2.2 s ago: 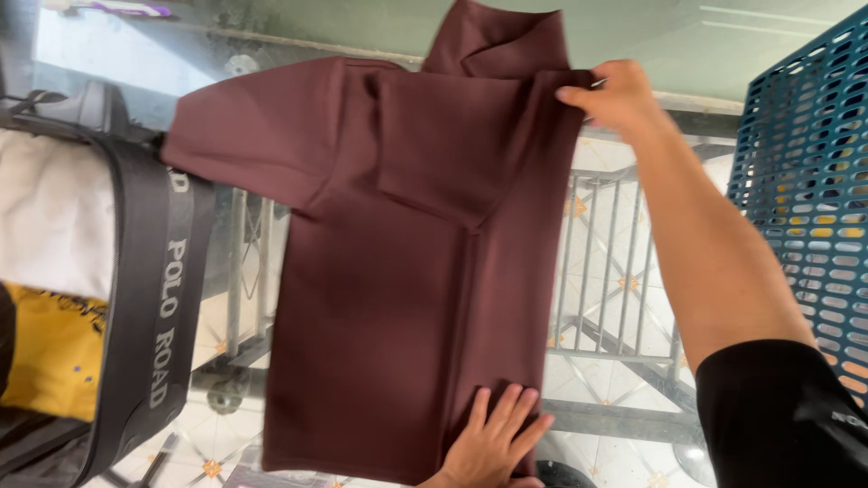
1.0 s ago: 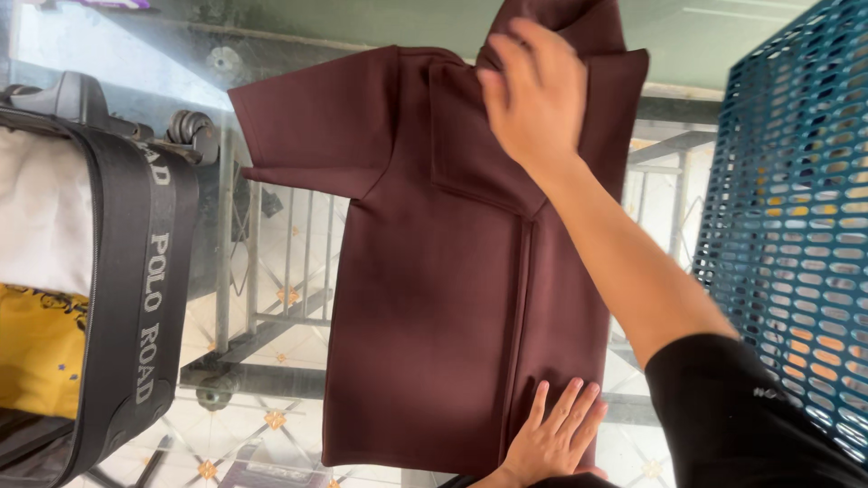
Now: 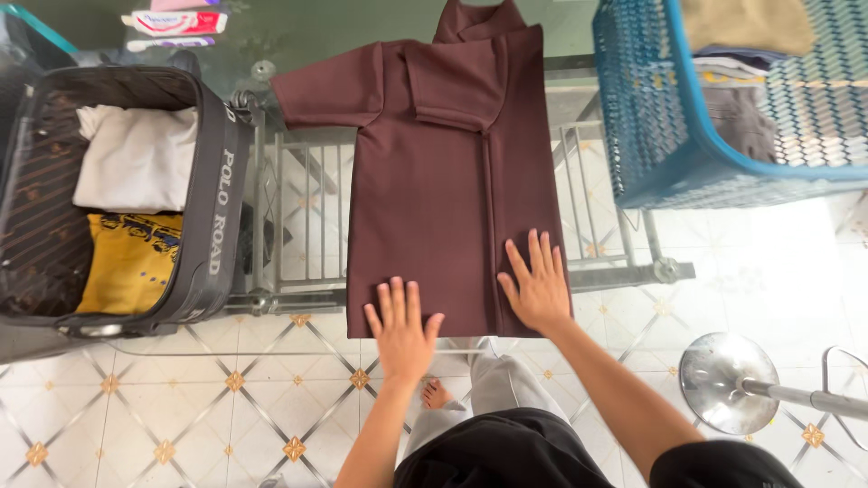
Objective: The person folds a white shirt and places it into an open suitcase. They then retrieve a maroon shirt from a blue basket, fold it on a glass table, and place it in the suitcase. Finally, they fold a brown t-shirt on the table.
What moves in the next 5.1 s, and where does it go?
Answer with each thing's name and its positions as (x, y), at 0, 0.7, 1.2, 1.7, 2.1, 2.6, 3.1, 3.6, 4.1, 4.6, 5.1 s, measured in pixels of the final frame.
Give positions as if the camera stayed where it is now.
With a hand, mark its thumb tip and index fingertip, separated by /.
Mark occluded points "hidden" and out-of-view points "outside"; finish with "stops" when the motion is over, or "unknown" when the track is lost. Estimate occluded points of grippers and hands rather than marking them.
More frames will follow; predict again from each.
maroon shirt: (450, 183) (446, 220) (453, 219) (446, 197) (442, 175) (476, 177) (481, 182) (487, 181) (486, 175) (489, 173) (479, 167)
left hand: (438, 314)/(408, 284) (359, 350)/(334, 346) (363, 349)/(348, 357) (372, 343)/(355, 353) (387, 338)/(374, 330) (476, 342)/(467, 320) (466, 347)/(462, 336) (490, 342)/(488, 332) (439, 279)/(424, 272) (440, 285)/(421, 277) (411, 62)/(411, 44)
right hand: (500, 276)/(509, 240) (467, 286)/(481, 253) (456, 128)/(473, 105) (352, 140)/(354, 96) (332, 85)/(336, 83) (520, 108)/(521, 110) (513, 82)/(516, 89) (548, 88)/(551, 92) (456, 61)/(461, 53) (500, 45)/(502, 41) (530, 99)/(539, 100)

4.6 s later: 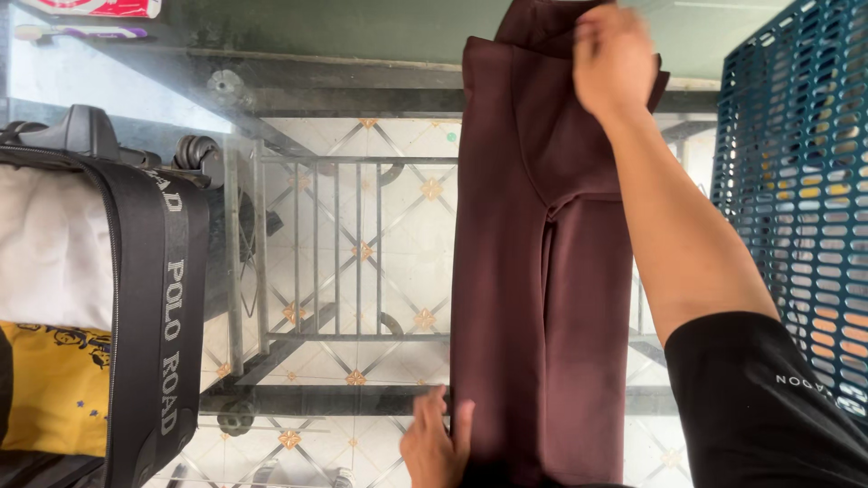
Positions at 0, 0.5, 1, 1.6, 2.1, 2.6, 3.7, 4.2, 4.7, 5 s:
maroon shirt: (545, 258) (533, 250) (535, 240) (533, 260) (552, 297) (555, 330) (532, 394) (551, 459) (526, 300) (509, 272)
left hand: (464, 398)/(439, 381) (442, 77)/(444, 45) (478, 38)/(469, 30) (501, 410)/(493, 374) outside/(460, 483) (458, 459)/(433, 433) outside outside (450, 411)/(418, 359) (444, 423)/(427, 399)
right hand: (588, 34)/(593, 27) (619, 133)/(633, 134) (630, 122)/(645, 113) (539, 357)/(550, 345) (528, 458)/(541, 442) (598, 469)/(635, 457) outside outside (613, 377)/(616, 348) (592, 385)/(592, 369)

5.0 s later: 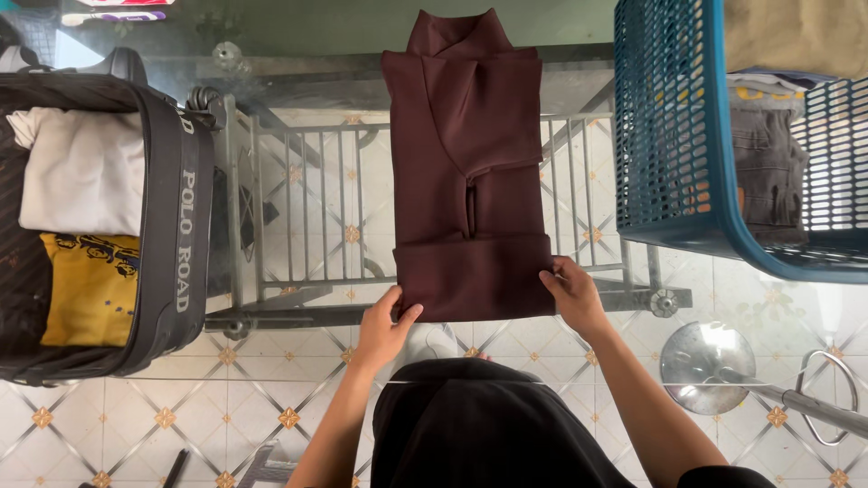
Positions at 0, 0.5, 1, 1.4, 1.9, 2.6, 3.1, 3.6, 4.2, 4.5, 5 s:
maroon shirt: (469, 183) (473, 183) (475, 170) (471, 165) (471, 162) (475, 163) (470, 159) (470, 167) (474, 178) (466, 215) (467, 292)
left hand: (422, 303)/(409, 294) (435, 285)/(431, 268) (421, 212)/(423, 209) (414, 216)/(412, 217) (413, 213)/(403, 204) (419, 248)/(402, 236) (418, 256)/(401, 231) (455, 228)/(427, 192) (425, 260)/(405, 264) (414, 301)/(398, 298) (393, 409)/(411, 382)
right hand: (542, 273)/(544, 267) (537, 259)/(534, 255) (542, 201)/(536, 195) (534, 205)/(529, 198) (486, 173)/(478, 158) (455, 184)/(472, 182) (469, 189)/(477, 170) (499, 229)/(504, 196) (539, 256)/(560, 253) (538, 293)/(557, 272) (579, 376)/(542, 352)

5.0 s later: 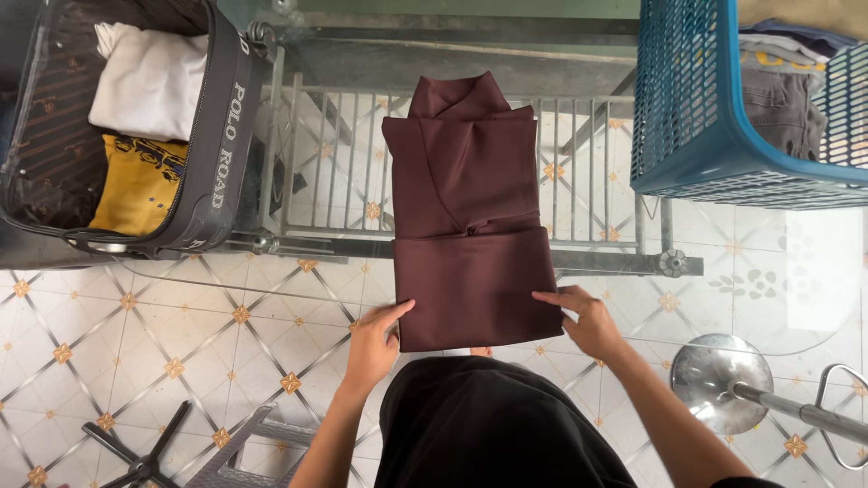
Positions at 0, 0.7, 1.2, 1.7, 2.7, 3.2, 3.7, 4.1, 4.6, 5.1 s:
maroon shirt: (469, 228) (460, 172) (459, 168) (456, 151) (466, 163) (465, 193) (464, 254) (448, 276) (299, 352) (52, 278)
left hand: (391, 329)/(410, 302) (391, 177)/(392, 181) (389, 164)/(387, 169) (435, 172)/(424, 144) (419, 153)/(391, 128) (416, 190)/(403, 189) (404, 257)/(389, 246) (379, 282)/(371, 258) (194, 390)/(204, 346) outside
right hand: (571, 321)/(537, 293) (533, 162)/(534, 163) (524, 144)/(534, 137) (480, 156)/(484, 135) (517, 144)/(534, 114) (515, 174)/(526, 181) (525, 249)/(531, 240) (515, 269)/(517, 238) (376, 320)/(378, 275) (144, 250)/(162, 196)

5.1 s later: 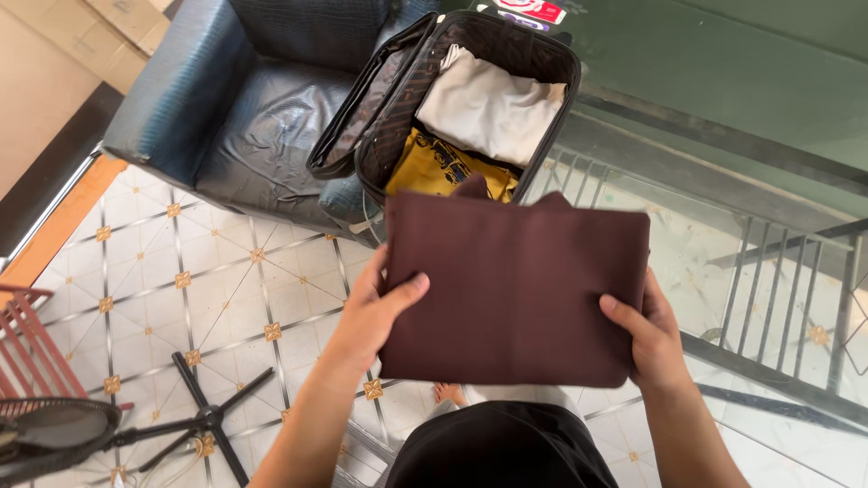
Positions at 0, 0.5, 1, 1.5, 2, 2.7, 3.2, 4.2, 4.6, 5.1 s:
maroon shirt: (513, 287) (468, 144) (456, 153) (464, 188) (460, 163) (466, 152) (457, 172) (460, 195) (461, 181) (453, 184)
left hand: (423, 279)/(417, 242) (411, 122)/(404, 104) (405, 151)/(422, 117) (407, 207)/(409, 210) (459, 156)/(466, 129) (437, 135)/(453, 126) (454, 164)/(458, 149) (441, 168)/(451, 174) (453, 155)/(459, 148) (422, 213)/(456, 160)
right hand: (607, 299)/(608, 255) (537, 166)/(553, 140) (484, 191)/(512, 158) (495, 246)/(491, 247) (485, 163)/(494, 144) (490, 153)/(483, 149) (482, 171)/(491, 174) (503, 192)/(496, 192) (502, 176)/(509, 159) (455, 209)/(473, 169)

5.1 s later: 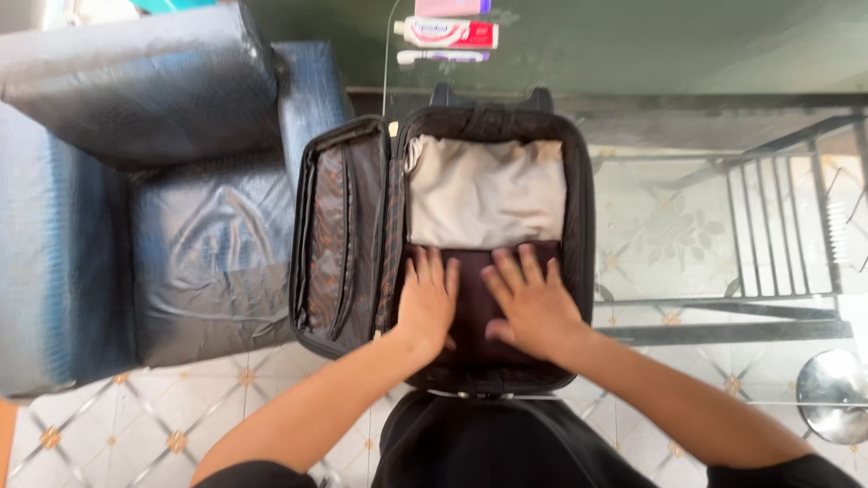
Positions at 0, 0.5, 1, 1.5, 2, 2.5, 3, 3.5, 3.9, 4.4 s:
maroon shirt: (477, 305) (490, 322) (542, 340) (542, 340) hidden hidden hidden hidden hidden hidden
left hand: (448, 337)/(458, 258) (476, 340)/(487, 272) (697, 268)/(723, 212) outside outside outside outside outside outside outside
right hand: (497, 340)/(490, 274) (499, 331)/(497, 288) (742, 288)/(814, 265) outside outside outside outside outside outside outside

